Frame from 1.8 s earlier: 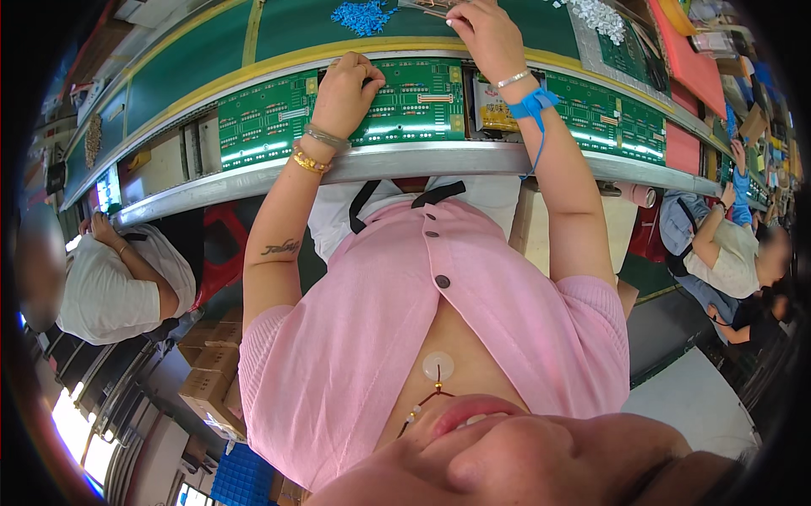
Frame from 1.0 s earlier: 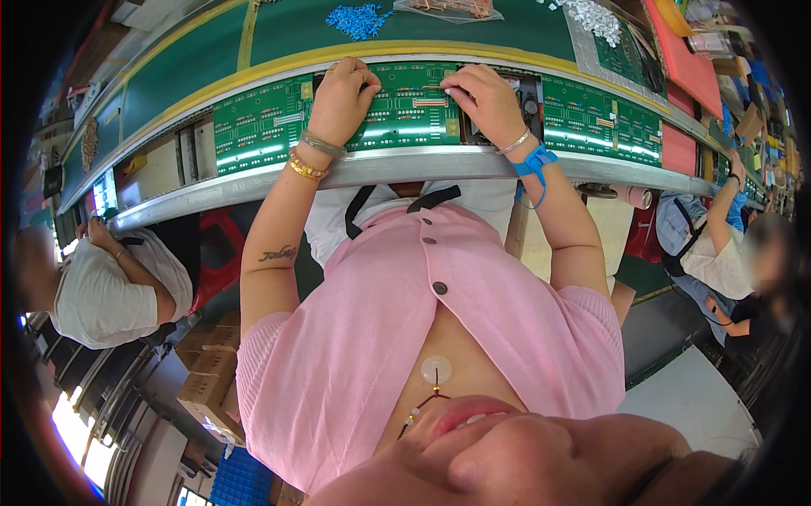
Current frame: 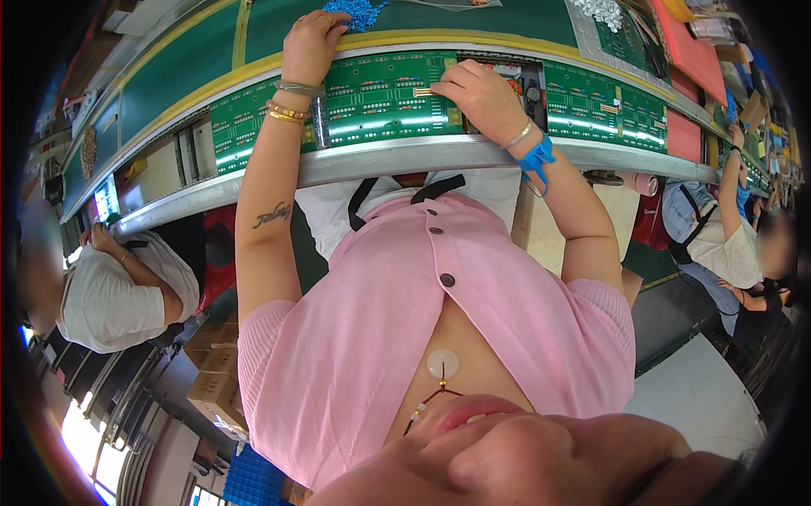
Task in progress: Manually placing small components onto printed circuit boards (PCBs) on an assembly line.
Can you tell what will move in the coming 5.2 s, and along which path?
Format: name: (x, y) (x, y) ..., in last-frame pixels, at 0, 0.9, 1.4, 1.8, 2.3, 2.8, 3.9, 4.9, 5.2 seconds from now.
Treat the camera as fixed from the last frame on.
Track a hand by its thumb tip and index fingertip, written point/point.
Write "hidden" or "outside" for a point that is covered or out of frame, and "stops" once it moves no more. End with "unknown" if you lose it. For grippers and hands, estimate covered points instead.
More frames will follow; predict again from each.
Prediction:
left hand: (347, 26)/(348, 20) (326, 90)/(327, 87) (327, 93)/(328, 88) (327, 94)/(330, 90) (325, 90)/(328, 86) (328, 86)/(326, 79) (351, 85)/(350, 81) outside outside
right hand: (457, 99)/(441, 89) (459, 105)/(444, 84) outside outside outside (527, 4)/(530, 4) (527, 6)/outside (518, 17)/(514, 6) (520, 17)/(520, 8)

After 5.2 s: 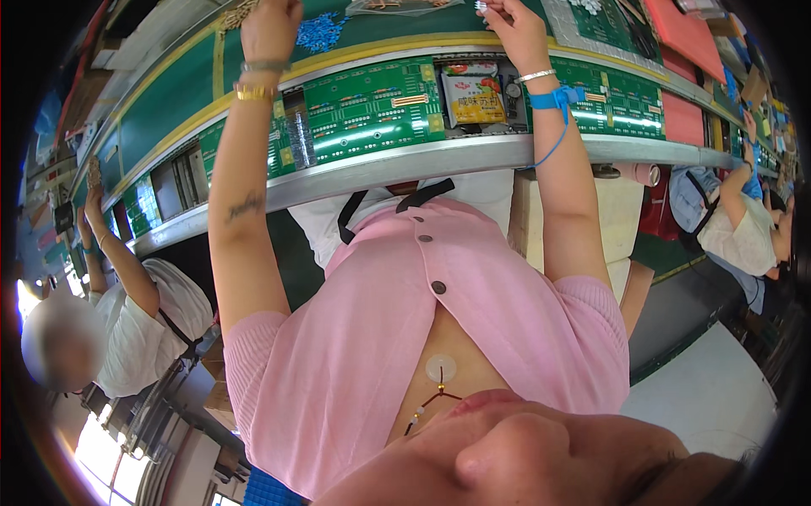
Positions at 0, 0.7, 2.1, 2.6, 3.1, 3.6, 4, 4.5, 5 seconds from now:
green circuit board: (371, 109) (371, 109) (371, 109) (449, 93) (562, 91) (592, 98) stops
green circuit board: (222, 149) (222, 149) (222, 149) (222, 149) (245, 145) (306, 121) (345, 113) stops
green circuit board: (584, 96) (584, 96) (584, 96) (584, 96) (633, 107) (650, 111) stops
small white connector: (482, 8) hidden hidden (498, 79) hidden hidden hidden hidden hidden
left hand: (313, 4)/(310, 4) (429, 91)/(421, 82) (328, 105)/(312, 116) (346, 101)/(339, 94) (196, 157)/(191, 166) (263, 142)/(252, 152) (313, 70)/(304, 67) (332, 44)/(329, 39) (302, 71)/(301, 65)
right hand: (490, 12)/(489, 3) (488, 9)/outside (414, 122)/(400, 109) (361, 164)/(348, 144) (490, 127)/(482, 109) (410, 40)/(405, 32) (391, 3)/(400, 0) outside (397, 108)/(392, 101)

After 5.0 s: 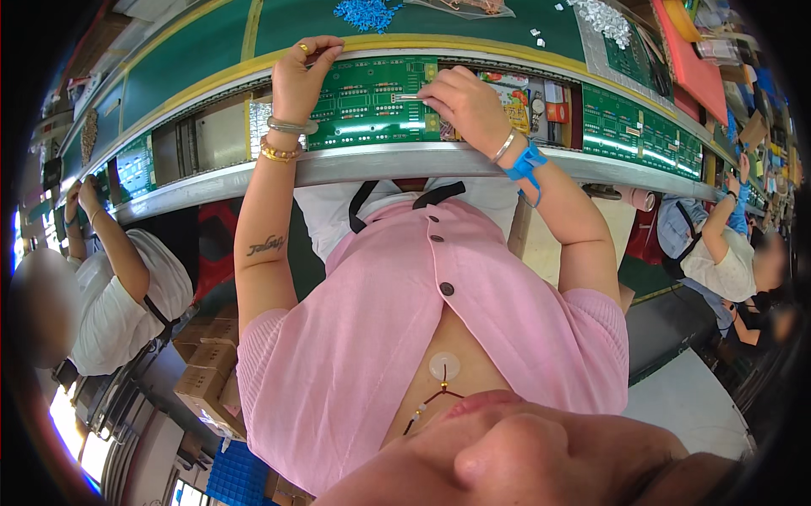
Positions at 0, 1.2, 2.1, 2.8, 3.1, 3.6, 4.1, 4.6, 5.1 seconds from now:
thin copper strip: (408, 96) (446, 100) stops
thin copper strip: hidden hidden (443, 11) (416, 85) (406, 95) (408, 96) hidden hidden hidden
left hand: (340, 50)/(340, 43) (381, 82)/(379, 76) (386, 82)/(384, 76) (382, 37)/(382, 29) (380, 33)/(376, 31) (348, 56)/(347, 50) (345, 103)/(354, 98) (376, 98)/(377, 95) (361, 105)/(362, 98)
right hand: (432, 104)/(428, 97) (458, 8)/(461, 5) (457, 8)/(462, 3) (438, 93)/(432, 84) (427, 104)/(420, 96) (449, 113)/(424, 98) (454, 4)/outside outside (500, 12)/(504, 10)

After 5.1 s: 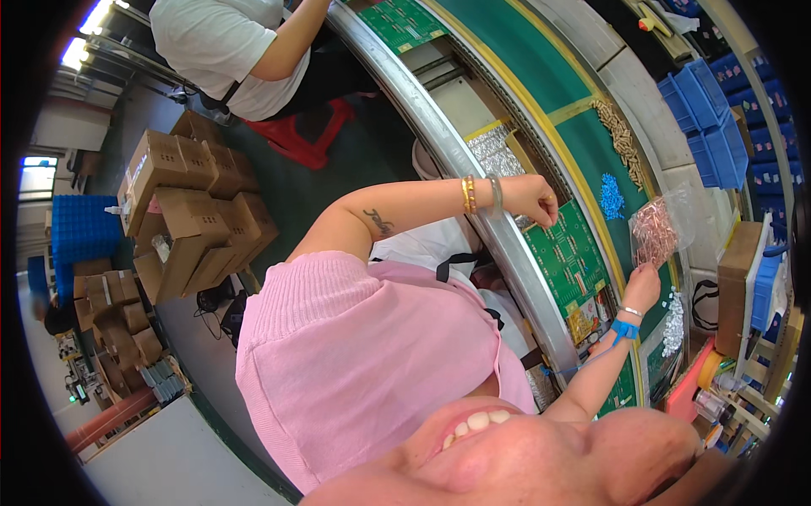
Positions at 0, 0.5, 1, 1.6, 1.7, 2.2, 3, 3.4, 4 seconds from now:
left hand: (550, 227)/(552, 224) (532, 202)/(532, 196) (577, 242)/(579, 239) (574, 238)/(576, 236) (572, 237)/(574, 234) (585, 183)/(583, 176) (604, 182)/(603, 174) (578, 199)/(580, 193) (560, 211)/(560, 209)
right hand: (639, 270)/(642, 272) (622, 282)/(621, 279) (635, 284)/(636, 272) (642, 289)/(644, 274) (638, 293)/(639, 277) (610, 280)/(612, 267) (580, 302)/(583, 286) (620, 311)/(632, 299) (640, 306)/(643, 308)

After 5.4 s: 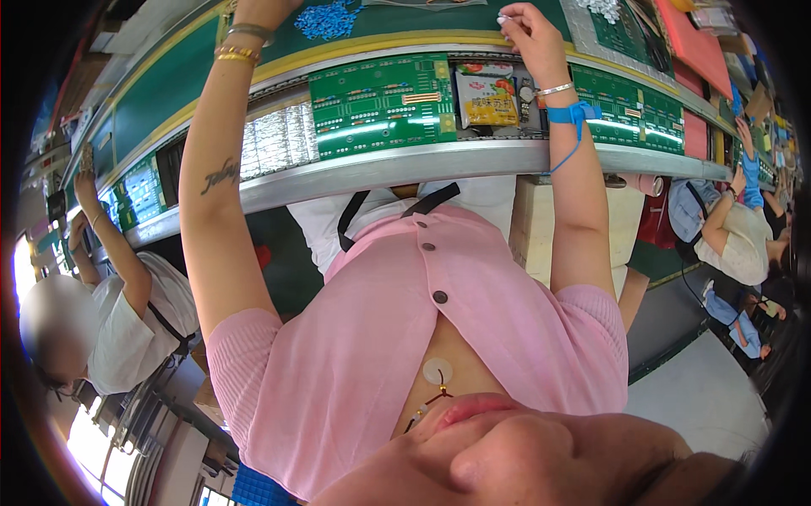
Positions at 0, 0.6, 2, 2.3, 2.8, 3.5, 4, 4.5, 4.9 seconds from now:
green circuit board: (381, 104) (381, 104) (381, 104) (381, 104) (381, 104) (515, 94) (587, 103) (602, 101) (602, 101)
small white connector: (502, 20) (502, 18) (451, 85) (439, 80) (445, 83) (445, 83) (445, 83) hidden hidden
left hand: outside (438, 89)/(431, 78) (293, 88)/(287, 90) (300, 103)/(293, 108) (322, 98)/(311, 104) (400, 78)/(391, 72) (374, 86)/(364, 84) (447, 102)/(438, 80) (473, 93)/(464, 72)
right hand: (506, 20)/(507, 18) (506, 17)/(509, 14) (457, 88)/(454, 79) (446, 83)/(444, 73) (417, 131)/(397, 120) (449, 140)/(428, 118) (532, 125)/(519, 104) (509, 92)/(510, 83) (489, 79)/(498, 79)

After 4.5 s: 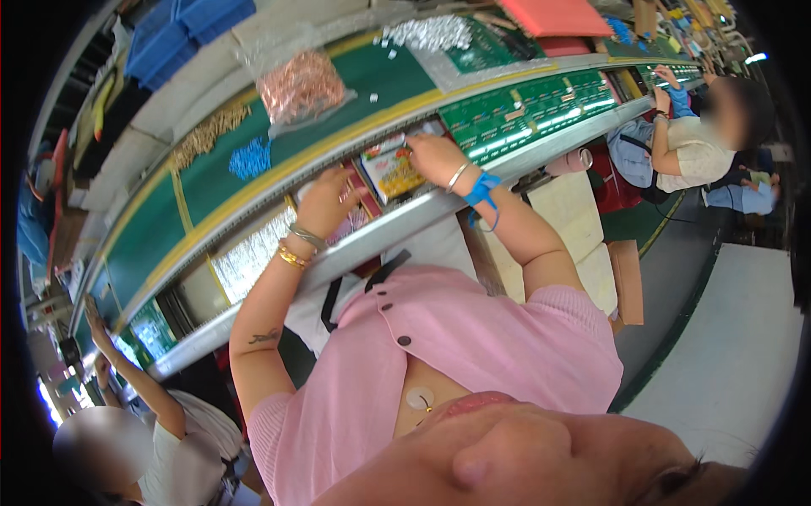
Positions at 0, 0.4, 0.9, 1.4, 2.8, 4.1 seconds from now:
left hand: (365, 191)/(353, 175) (385, 172)/(374, 157) (379, 181)/(369, 152) (378, 181)/(374, 166) (289, 148)/(300, 150) (235, 195)/(242, 192)
right hand: (414, 156)/(413, 148) (396, 152)/(406, 148) (395, 131)/(406, 143) (411, 138)/(417, 142) (429, 166)/(410, 160) unknown

